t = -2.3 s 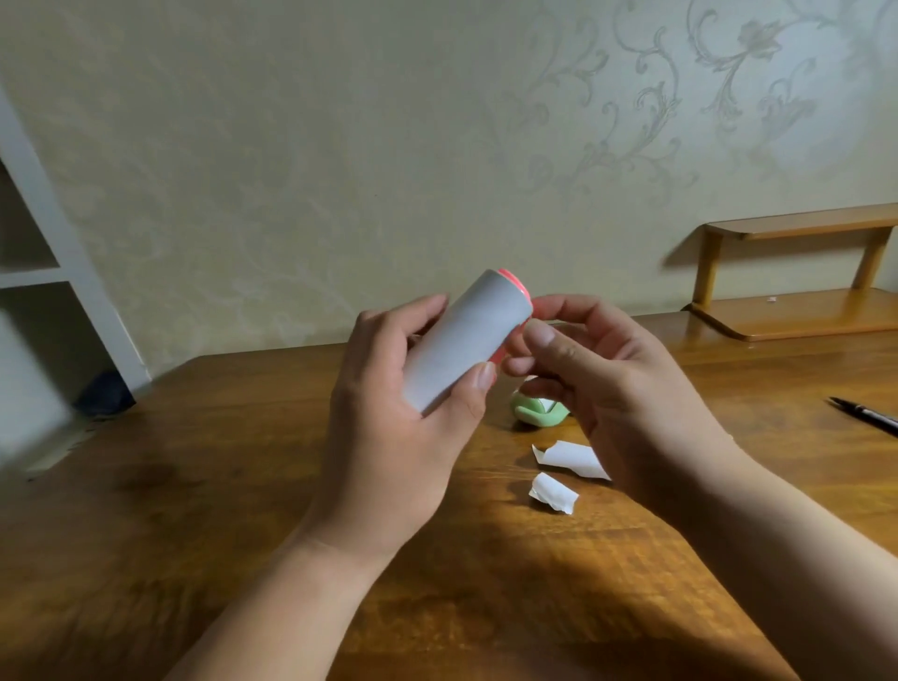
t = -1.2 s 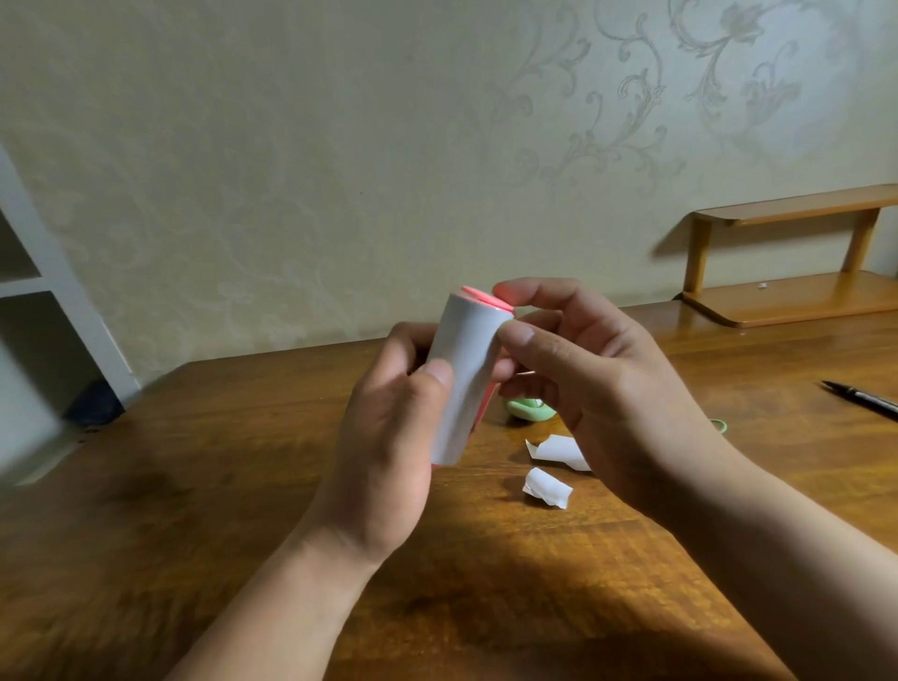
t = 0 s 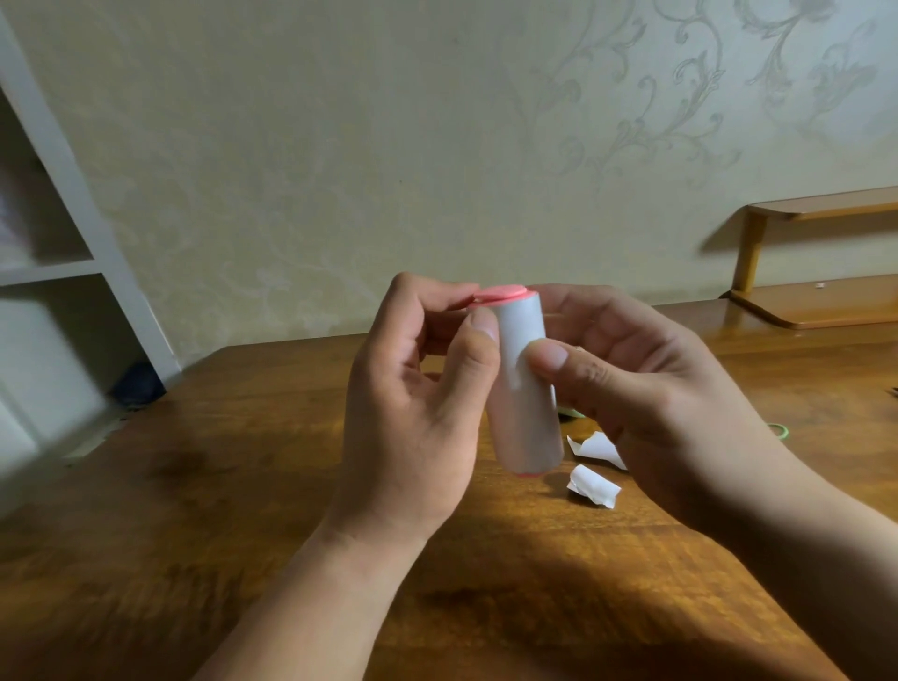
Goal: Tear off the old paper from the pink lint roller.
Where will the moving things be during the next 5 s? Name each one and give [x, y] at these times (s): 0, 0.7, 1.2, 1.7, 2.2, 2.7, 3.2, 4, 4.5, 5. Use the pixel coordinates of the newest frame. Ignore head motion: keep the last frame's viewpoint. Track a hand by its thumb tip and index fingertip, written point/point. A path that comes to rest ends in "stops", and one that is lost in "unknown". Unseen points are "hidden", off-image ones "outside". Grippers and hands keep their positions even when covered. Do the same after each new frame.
pink lint roller: [519, 379] [542, 389] [531, 382] [515, 381] [514, 384] [517, 379] [526, 365] [553, 339] [541, 388] [529, 371]
left hand: [474, 310]/[481, 302] [497, 332]/[483, 327] [479, 325]/[489, 309] [487, 317]/[497, 287] [471, 321]/[492, 284] [490, 329]/[465, 303] [490, 341]/[489, 336] [492, 346]/[496, 367] [498, 326]/[490, 362] [531, 331]/[520, 306]
right hand: [550, 356]/[524, 311] [544, 370]/[523, 315] [541, 367]/[528, 319] [524, 381]/[529, 332] [529, 378]/[535, 330] [532, 367]/[536, 322] [540, 360]/[547, 311] [538, 370]/[567, 303] [553, 357]/[538, 317] [558, 350]/[539, 318]

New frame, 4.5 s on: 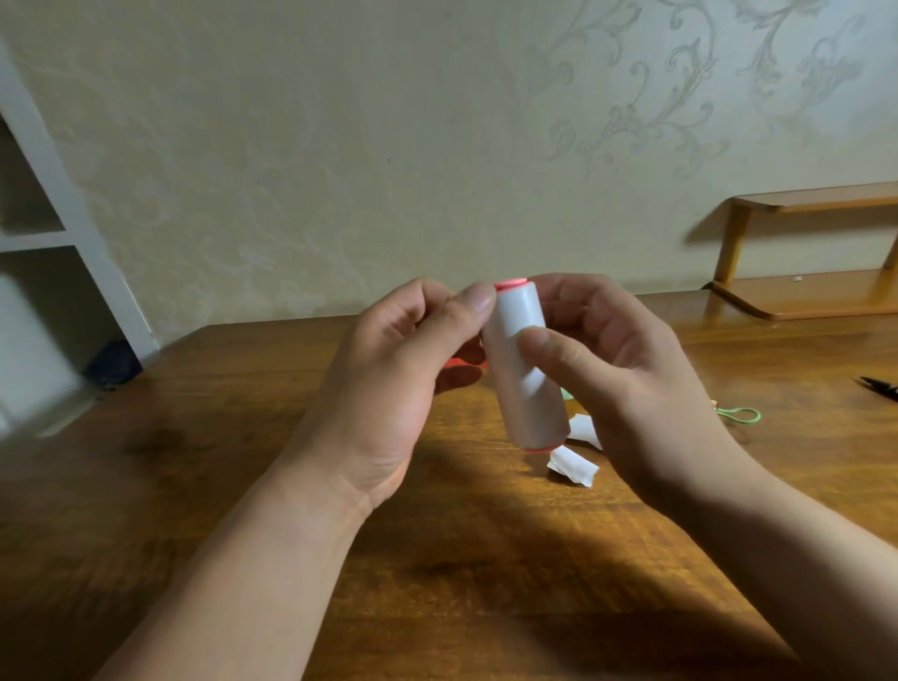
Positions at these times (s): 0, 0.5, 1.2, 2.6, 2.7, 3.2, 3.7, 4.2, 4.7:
pink lint roller: [523, 365] [512, 349] [522, 352] [521, 350] [521, 349] [516, 349] [520, 312] [534, 305] [530, 311]
left hand: [482, 301]/[473, 338] [514, 307]/[505, 284] [530, 315]/[515, 283] [526, 308]/[509, 284] [521, 307]/[508, 281] [485, 284]/[517, 279] [508, 312]/[474, 291] [481, 324]/[481, 321] [518, 302]/[477, 283]
right hand: [536, 334]/[522, 295] [541, 328]/[524, 297] [553, 307]/[539, 307] [559, 317]/[538, 306] [562, 326]/[532, 305] [540, 325]/[517, 267] [532, 329]/[547, 271] [509, 338]/[563, 269] [517, 340]/[546, 283]

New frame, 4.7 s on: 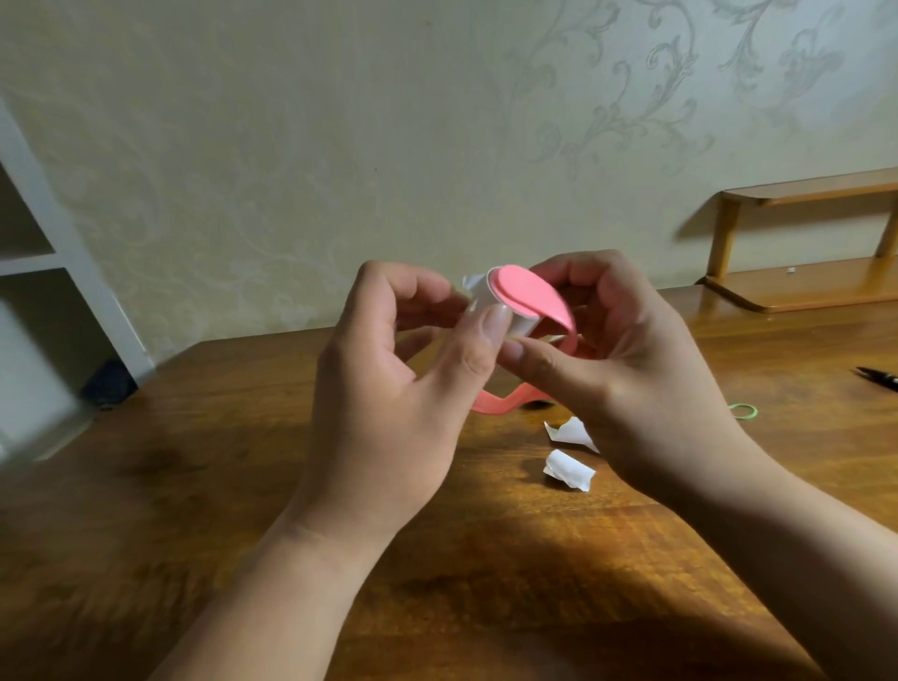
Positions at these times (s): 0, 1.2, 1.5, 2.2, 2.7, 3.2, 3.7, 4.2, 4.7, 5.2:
pink lint roller: [515, 317] [490, 360] [485, 392] [506, 356] [506, 347] [518, 352] [534, 359] [529, 373] [524, 372] [529, 353]
left hand: [501, 309]/[460, 292] [452, 302]/[462, 314] [412, 285]/[448, 316] [422, 283]/[431, 299] [378, 301]/[397, 302] [391, 317]/[416, 307] [530, 336]/[508, 313] [483, 334]/[488, 335] [460, 319]/[467, 309] [411, 308]/[416, 294]
right hand: [503, 348]/[531, 288] [512, 369]/[502, 302] [528, 373]/[489, 327] [481, 358]/[510, 322] [521, 346]/[471, 332] [535, 314]/[470, 328] [538, 318]/[509, 334] [516, 330]/[492, 353] [525, 316]/[485, 346] [557, 332]/[505, 312]

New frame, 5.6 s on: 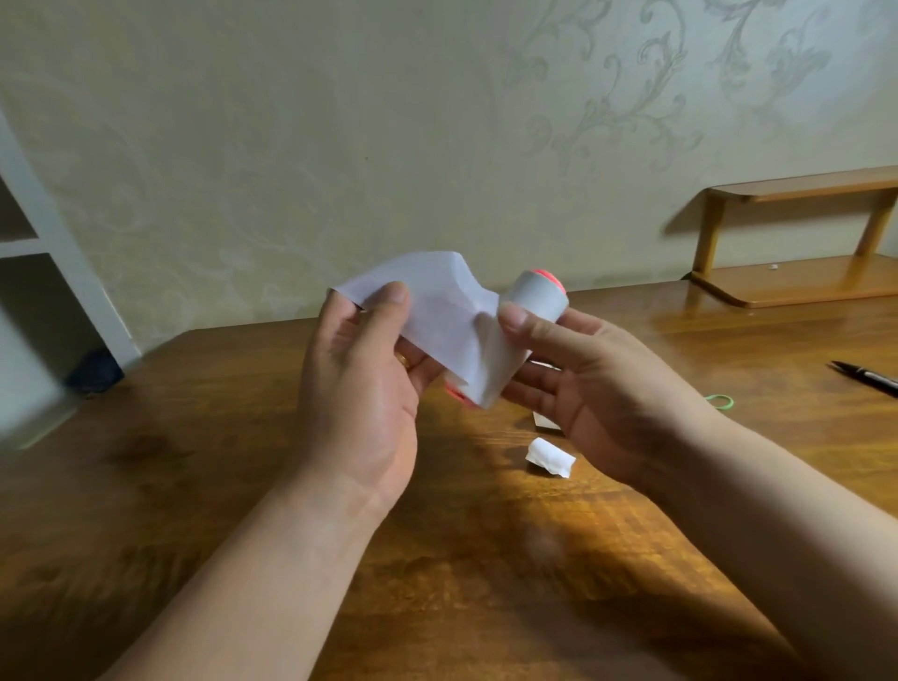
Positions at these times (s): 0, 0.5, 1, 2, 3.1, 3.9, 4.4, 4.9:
pink lint roller: [515, 334] [522, 334] [542, 340] [547, 318] [577, 309] [615, 285] [600, 297] [591, 302]
large white adhesive sheet: [432, 305] [440, 304] [418, 308] [395, 318] [383, 328] [505, 397] [507, 450] [489, 452]
left hand: [395, 290]/[402, 273] [403, 294]/[410, 280] [359, 287]/[361, 268] [324, 302]/[331, 283] [302, 318]/[310, 305] [476, 360]/[489, 346] [536, 432]/[508, 403] [514, 430]/[475, 410]
right hand: [516, 319]/[492, 317] [519, 301]/[494, 310] [535, 293]/[513, 308] [557, 312]/[530, 298] [614, 286]/[568, 260] [658, 259]/[601, 234] [636, 268]/[585, 244] [626, 271]/[571, 249]

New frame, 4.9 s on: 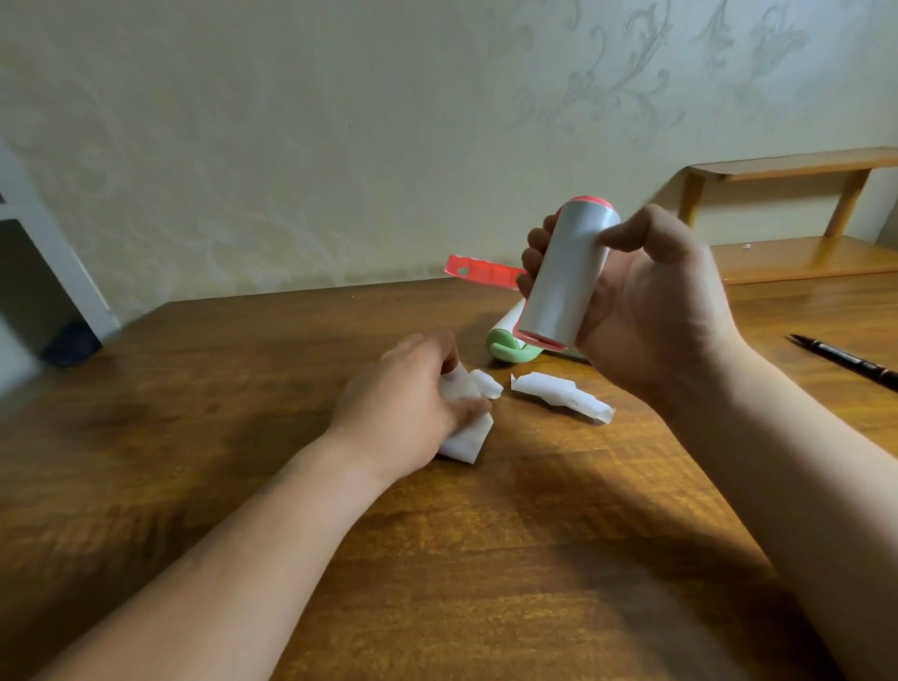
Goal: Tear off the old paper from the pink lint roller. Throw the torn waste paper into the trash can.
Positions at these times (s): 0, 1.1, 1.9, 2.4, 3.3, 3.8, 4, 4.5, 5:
pink lint roller: [564, 274] [413, 288] [396, 344] [396, 344] [396, 344] [396, 344] [396, 344] hidden hidden
large white adhesive sheet: [466, 418] [475, 436] [453, 411] [431, 412] [394, 413] hidden hidden hidden outside
long white paper scrap: [563, 395] [563, 395] [484, 378] hidden hidden hidden hidden hidden hidden
left hand: [491, 398]/[453, 379] [377, 315]/[357, 332] [470, 420]/[460, 361] [455, 368]/[456, 340] [398, 400]/[404, 388] [338, 369]/[389, 378] [184, 369]/[278, 410] outside outside
right hand: [598, 244]/[547, 222] [532, 295]/[525, 283] [461, 399]/[455, 414] [439, 391]/[426, 373] [444, 412]/[454, 395] [371, 408]/[378, 394] [215, 503]/[179, 426] outside outside

